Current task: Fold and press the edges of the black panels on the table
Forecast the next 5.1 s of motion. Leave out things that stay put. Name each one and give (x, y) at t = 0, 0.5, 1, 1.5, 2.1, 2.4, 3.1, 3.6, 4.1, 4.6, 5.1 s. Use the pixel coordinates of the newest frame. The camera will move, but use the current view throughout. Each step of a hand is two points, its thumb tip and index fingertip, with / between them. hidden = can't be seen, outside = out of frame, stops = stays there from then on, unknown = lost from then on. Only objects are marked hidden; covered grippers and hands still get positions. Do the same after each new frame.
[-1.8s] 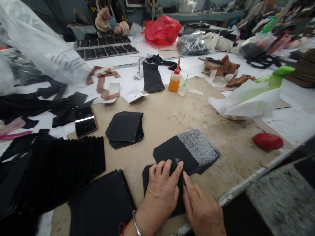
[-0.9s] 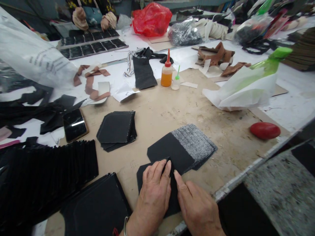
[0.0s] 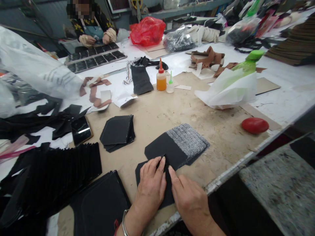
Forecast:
left hand: (161, 174)/(165, 159) (161, 173)/(166, 158) (161, 173)/(166, 158) (163, 171)/(166, 157) (167, 166)/(166, 157) (167, 167)/(166, 157) (174, 179)/(166, 158) (176, 186)/(166, 157) (176, 188)/(166, 157) stops
right hand: (175, 179)/(170, 168) (175, 178)/(171, 168) (176, 179)/(171, 167) (176, 180)/(173, 167) (176, 179)/(172, 169) (175, 186)/(174, 174) (183, 203)/(178, 193) (188, 225)/(182, 211) (189, 223)/(181, 208) (189, 218)/(181, 201) (186, 201)/(177, 186)

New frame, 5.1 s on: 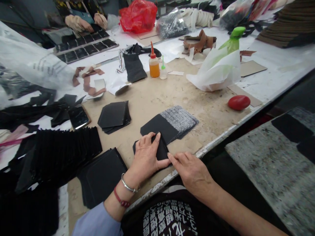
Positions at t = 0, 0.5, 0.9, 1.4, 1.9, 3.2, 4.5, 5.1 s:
black panel with cut corners: (152, 154) (150, 151) (148, 150) (146, 149) (148, 151) (152, 156) (145, 169) (130, 198)
left hand: (167, 158)/(160, 134) (166, 159)/(160, 135) (167, 160)/(160, 135) (169, 160)/(160, 134) (169, 161)/(160, 134) (153, 140)/(155, 132) (152, 142)/(153, 144) (154, 148)/(153, 151)
right hand: (176, 164)/(169, 155) (174, 159)/(168, 158) (175, 159)/(166, 156) (175, 157)/(166, 155) (171, 143)/(162, 137) (167, 143)/(159, 136) (163, 139)/(162, 148) (157, 157)/(166, 167)

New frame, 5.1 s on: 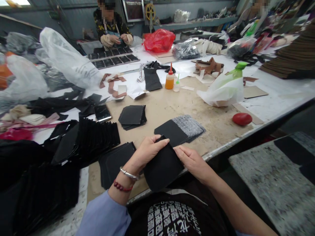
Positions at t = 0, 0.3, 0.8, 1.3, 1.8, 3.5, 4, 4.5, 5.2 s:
black panel with cut corners: (163, 165) (162, 174) (147, 184) (118, 181) (121, 165) stops
black panel with cut corners: (172, 132) (172, 132) (172, 132) (172, 132) (172, 132) (157, 137) (166, 161) (161, 166) (163, 167)
left hand: (172, 141)/(169, 146) (169, 146)/(166, 151) (158, 154)/(153, 159) (129, 153)/(126, 161) (139, 155)/(132, 141) unknown
right hand: (174, 149)/(179, 160) (169, 152)/(175, 163) (161, 173)/(169, 182) (129, 180)/(140, 187) (146, 160)/(150, 163) (173, 139)/(172, 138) (176, 149)/(173, 148) (172, 150)/(168, 145) (171, 152)/(167, 146)

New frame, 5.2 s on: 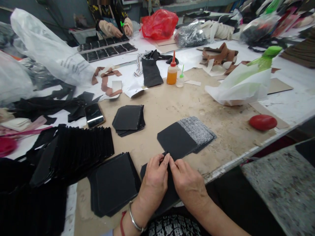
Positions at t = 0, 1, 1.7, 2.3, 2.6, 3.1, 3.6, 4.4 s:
left hand: (164, 167)/(170, 155) (164, 164)/(169, 153) (164, 163)/(171, 151) (171, 161)/(170, 151) (175, 164)/(170, 151) (183, 176)/(170, 152) (184, 180)/(170, 152) (183, 179)/(170, 152)
right hand: (175, 167)/(170, 158) (176, 166)/(171, 157) (181, 170)/(177, 160) (185, 179)/(181, 171) (187, 181)/(182, 174) (194, 195)/(189, 186) (195, 209)/(189, 194) (194, 209)/(189, 194)

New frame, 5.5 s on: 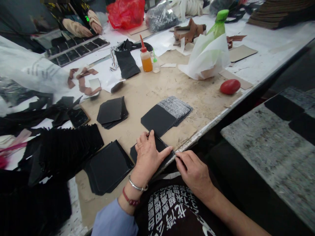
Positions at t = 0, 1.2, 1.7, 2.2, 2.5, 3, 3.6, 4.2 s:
left hand: (169, 147)/(153, 131) (166, 150)/(153, 131) stops
right hand: (178, 158)/(176, 155) (178, 157)/(175, 156) (176, 154)/(173, 155) (174, 152)/(165, 146) (172, 148)/(162, 143) (165, 145)/(160, 144) (173, 152)/(163, 151) (187, 160)/(171, 154)

